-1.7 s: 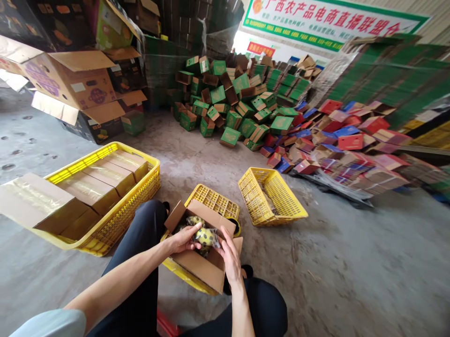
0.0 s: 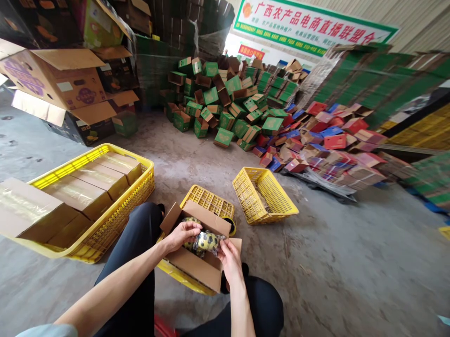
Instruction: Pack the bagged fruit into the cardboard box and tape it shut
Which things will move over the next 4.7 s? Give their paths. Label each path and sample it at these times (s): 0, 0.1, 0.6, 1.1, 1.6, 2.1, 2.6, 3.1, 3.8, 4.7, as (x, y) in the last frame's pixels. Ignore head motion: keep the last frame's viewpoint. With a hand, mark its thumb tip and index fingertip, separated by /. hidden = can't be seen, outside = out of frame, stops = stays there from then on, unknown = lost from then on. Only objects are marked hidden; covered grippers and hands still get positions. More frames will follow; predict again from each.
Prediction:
left hand: (200, 230)/(201, 228) (200, 230)/(203, 225) (203, 241)/(205, 229) (203, 241)/(205, 223) (202, 240)/(204, 232) (202, 234)/(206, 231) (202, 240)/(204, 229) (202, 241)/(207, 228) (201, 235)/(197, 234) (202, 233)/(204, 228)
right hand: (221, 240)/(220, 243) (221, 239)/(220, 242) (226, 237)/(218, 237) (218, 243)/(220, 232) (219, 241)/(220, 235) (223, 240)/(222, 238) (218, 241)/(217, 238) (218, 240)/(218, 231) (220, 240)/(219, 237) (219, 242)/(220, 241)

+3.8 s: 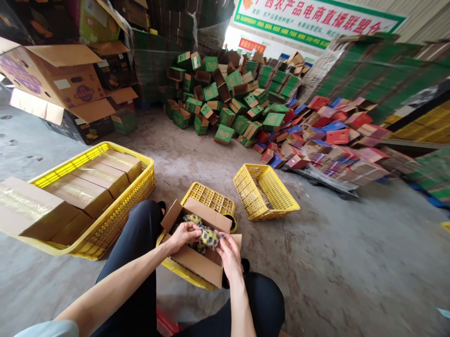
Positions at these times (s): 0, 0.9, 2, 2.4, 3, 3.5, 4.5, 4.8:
left hand: (202, 232)/(198, 231) (203, 230)/(205, 225) (204, 237)/(205, 215) (203, 229)/(205, 228) (204, 231)/(211, 234) (199, 222)/(210, 230) (203, 239)/(208, 223) (202, 231)/(205, 222)

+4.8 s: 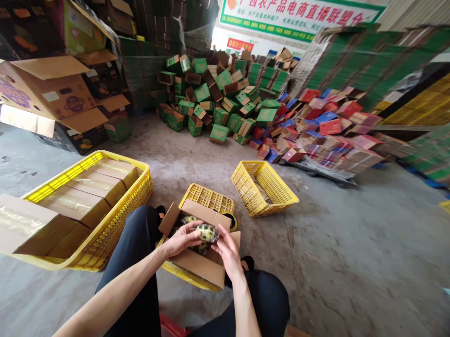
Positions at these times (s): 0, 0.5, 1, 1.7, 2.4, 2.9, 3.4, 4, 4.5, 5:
yellow fruit in black-dotted bag: (207, 233) (209, 232) (211, 233) (207, 234) (216, 241) (212, 254) stops
yellow fruit in black-dotted bag: hidden hidden hidden hidden (202, 243) (202, 243) (202, 242) (211, 236) (211, 237) (215, 235)
left hand: (199, 232)/(203, 223) (202, 237)/(204, 226) (203, 239)/(205, 227) (199, 229)/(203, 232) (198, 228)/(201, 226) (198, 230)/(201, 227) (199, 229)/(201, 225) (200, 229)/(203, 225) (203, 238)/(208, 230) (203, 234)/(206, 229)
right hand: (219, 238)/(220, 225) (221, 235)/(219, 230) (222, 234)/(220, 232) (217, 239)/(222, 223) (228, 238)/(224, 233) (218, 255)/(213, 258) (203, 243)/(199, 231) (226, 237)/(226, 236) (226, 235)/(224, 230) (229, 235)/(226, 235)

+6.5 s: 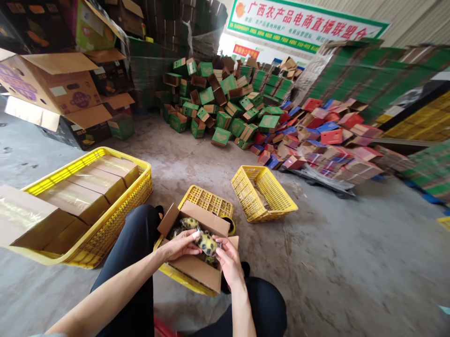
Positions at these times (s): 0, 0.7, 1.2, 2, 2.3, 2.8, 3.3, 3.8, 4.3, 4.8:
left hand: (200, 234)/(203, 236) (202, 249)/(203, 226) (202, 241)/(205, 235) (201, 245)/(205, 232) (200, 240)/(201, 221) (201, 241)/(204, 231) (199, 239)/(201, 231) (199, 236)/(202, 224) (199, 238)/(201, 227) (199, 239)/(203, 226)
right hand: (217, 247)/(217, 240) (214, 247)/(215, 232) (209, 252)/(212, 232) (216, 241)/(210, 236) (215, 245)/(215, 234) (213, 248)/(216, 235) (219, 241)/(216, 235) (220, 241)/(218, 240) (220, 240)/(218, 233) (215, 245)/(215, 235)

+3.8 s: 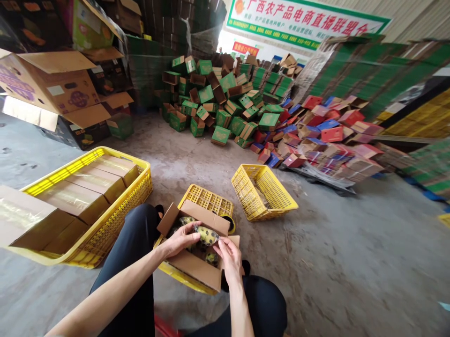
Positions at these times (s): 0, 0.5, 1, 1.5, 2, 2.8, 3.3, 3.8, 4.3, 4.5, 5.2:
yellow fruit in black-dotted bag: (206, 235) (206, 238) (207, 238) (202, 239) (202, 235) (203, 250) (204, 244) (205, 240) (220, 242) (220, 243) hidden
left hand: (199, 235)/(202, 223) (199, 237)/(201, 226) (199, 238)/(203, 225) (199, 241)/(202, 221) (198, 236)/(198, 216) (200, 246)/(206, 235) (200, 234)/(204, 238) (201, 247)/(204, 226) (197, 234)/(200, 223) stops
right hand: (220, 240)/(218, 239) (220, 239)/(218, 232) (215, 244)/(215, 234) (217, 244)/(213, 237) (211, 246)/(210, 237) (215, 243)/(213, 239) (217, 244)/(217, 244) (213, 244)/(213, 232) (222, 240)/(225, 238) (221, 241)/(224, 238) (208, 245)/(206, 231)

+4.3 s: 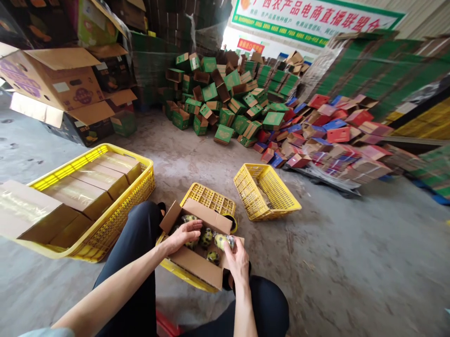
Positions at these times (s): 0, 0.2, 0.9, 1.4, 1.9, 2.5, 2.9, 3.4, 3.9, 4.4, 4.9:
right hand: (225, 240)/(227, 237) (224, 240)/(226, 238) (209, 244)/(208, 230) (213, 235)/(209, 231) (232, 238)/(233, 238) (218, 239)/(216, 245) unknown

